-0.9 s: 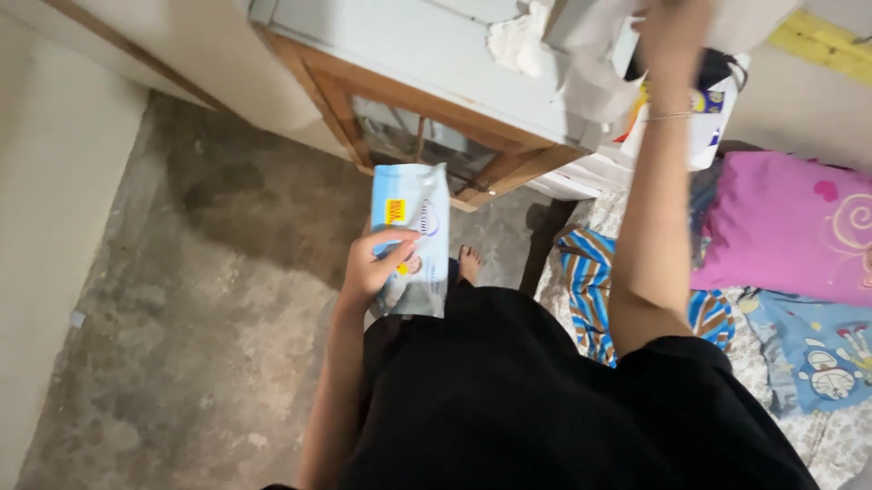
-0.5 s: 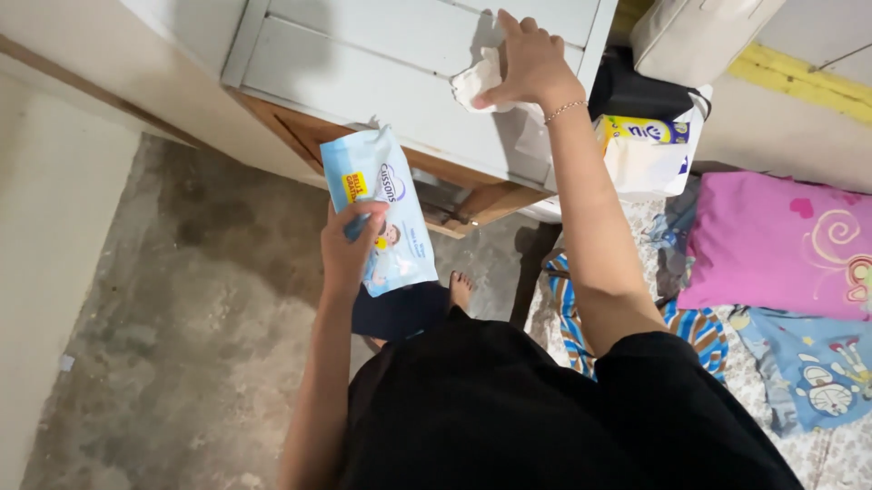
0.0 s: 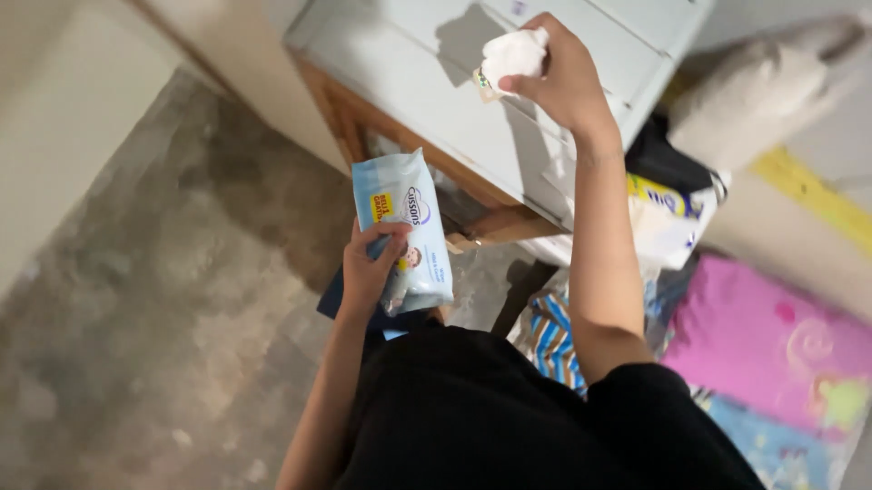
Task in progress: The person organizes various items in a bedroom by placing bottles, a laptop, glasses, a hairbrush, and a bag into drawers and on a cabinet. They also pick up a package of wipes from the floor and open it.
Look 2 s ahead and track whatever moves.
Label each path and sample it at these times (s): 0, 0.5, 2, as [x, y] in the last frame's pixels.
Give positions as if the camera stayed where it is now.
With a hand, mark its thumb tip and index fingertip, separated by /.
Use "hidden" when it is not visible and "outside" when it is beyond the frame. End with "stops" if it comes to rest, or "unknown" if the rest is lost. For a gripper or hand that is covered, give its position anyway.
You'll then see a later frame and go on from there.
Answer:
light blue pack of baby wipes: [403, 233] [227, 431] outside
crumpled white tissue with small wrapper: [511, 61] [239, 292] outside
left hand: [404, 238]/[407, 232] [232, 432]/[227, 423] outside
right hand: [502, 86]/[521, 47] [207, 321]/[193, 290] outside

